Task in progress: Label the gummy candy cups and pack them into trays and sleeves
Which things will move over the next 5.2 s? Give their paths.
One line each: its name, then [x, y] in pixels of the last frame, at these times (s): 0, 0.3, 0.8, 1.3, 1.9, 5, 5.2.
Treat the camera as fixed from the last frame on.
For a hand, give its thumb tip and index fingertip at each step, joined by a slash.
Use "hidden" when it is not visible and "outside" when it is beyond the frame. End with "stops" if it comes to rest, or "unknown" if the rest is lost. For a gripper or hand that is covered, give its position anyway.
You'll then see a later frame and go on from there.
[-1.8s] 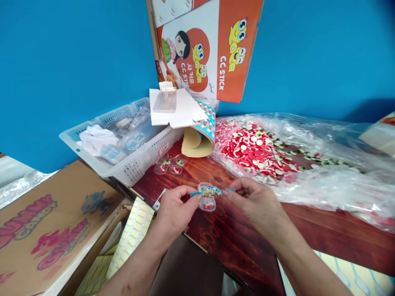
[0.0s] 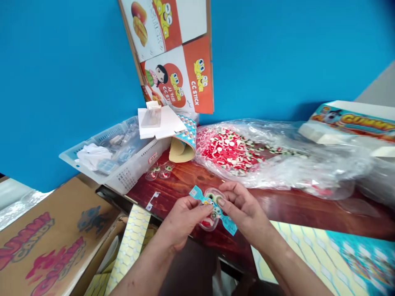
clear gummy candy cup: [210, 210] [265, 252] [285, 268] [308, 280] [320, 280] hidden hidden
blue printed label strip: [212, 209] [267, 255] [283, 263] [303, 274] [323, 282] hidden hidden
left hand: [216, 203]/[216, 206] [279, 252]/[274, 248] [292, 265]/[287, 269] [292, 263]/[289, 267] [310, 269]/[282, 248] [182, 203]/[187, 200] [185, 200]/[186, 199]
right hand: [218, 197]/[222, 191] [277, 242]/[268, 212] [310, 293]/[293, 289] [321, 285]/[302, 280] [355, 295]/outside unknown

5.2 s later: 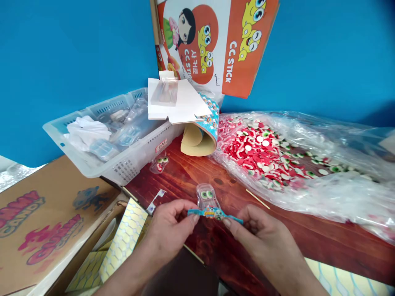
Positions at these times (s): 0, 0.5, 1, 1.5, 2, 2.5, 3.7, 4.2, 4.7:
blue printed label strip: [213, 213] [206, 196] [209, 195] [211, 197] [212, 198] [212, 198] outside outside outside
left hand: [200, 216]/[200, 212] [194, 193]/[194, 196] [199, 195]/[200, 200] [200, 197]/[201, 202] [206, 200]/[199, 204] [209, 204]/[214, 201] outside outside outside
right hand: [226, 216]/[238, 229] [215, 195]/[224, 201] [221, 191]/[230, 199] [221, 192]/[229, 198] [222, 194]/[229, 199] [223, 190]/[227, 183] unknown

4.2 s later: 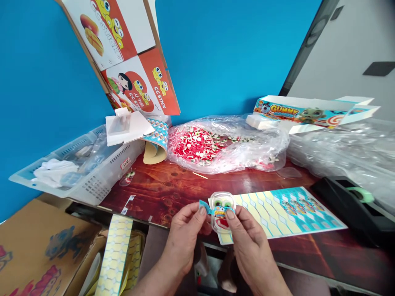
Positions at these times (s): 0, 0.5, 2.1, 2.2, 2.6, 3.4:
clear gummy candy cup: [222, 212] [224, 221] hidden hidden hidden hidden
blue printed label strip: [219, 212] [221, 220] hidden hidden hidden hidden
yellow backing sheet with blue labels: [281, 214] [281, 214] [262, 216] [260, 216] [265, 223] [264, 225]
left hand: [208, 210]/[209, 210] [223, 213]/[226, 219] [236, 212]/[224, 193] [245, 212]/[234, 195] [239, 200]/[236, 202] [239, 200]/[236, 204]
right hand: [225, 214]/[219, 212] [228, 217]/[224, 224] unknown

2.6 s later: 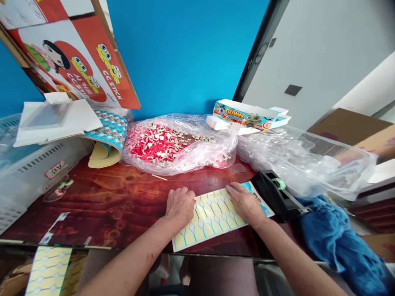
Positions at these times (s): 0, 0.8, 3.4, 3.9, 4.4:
clear gummy candy cup: [59, 190] [59, 190] [59, 190] [101, 193] [119, 207]
yellow backing sheet with blue labels: [219, 214] [219, 218] [220, 203] stops
left hand: [194, 200]/[192, 202] [194, 199]/[191, 203] [79, 194]/[77, 188] [113, 193]/[109, 190] [88, 243]/[104, 221]

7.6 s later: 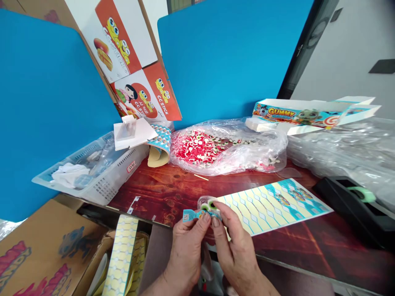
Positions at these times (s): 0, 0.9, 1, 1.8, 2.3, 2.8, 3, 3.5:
clear gummy candy cup: [208, 215] [201, 218] [200, 219] [202, 219] [206, 220] [214, 225] [213, 227] [223, 227]
blue printed label strip: [203, 215] [201, 214] [200, 217] [201, 217] [203, 220] [211, 224] [210, 225] [222, 224]
left hand: [210, 214]/[210, 213] [198, 211]/[202, 218] [197, 212]/[201, 223] [200, 208]/[197, 217] [204, 217]/[204, 217] [206, 212]/[208, 214] [213, 218]/[215, 218] [221, 225]/[212, 212]
right hand: [215, 221]/[213, 202] [212, 219]/[206, 208] [209, 217]/[205, 208] [217, 218]/[217, 226] [211, 228]/[205, 226] [218, 225]/[209, 215] [216, 227]/[206, 219] [232, 226]/[226, 239]

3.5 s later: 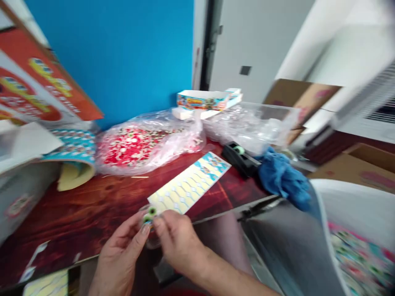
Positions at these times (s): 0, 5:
pink basket of labeled candy cups: [361, 263] [49, 209]
right hand: [155, 219]/[156, 233] [91, 206]/[108, 193]

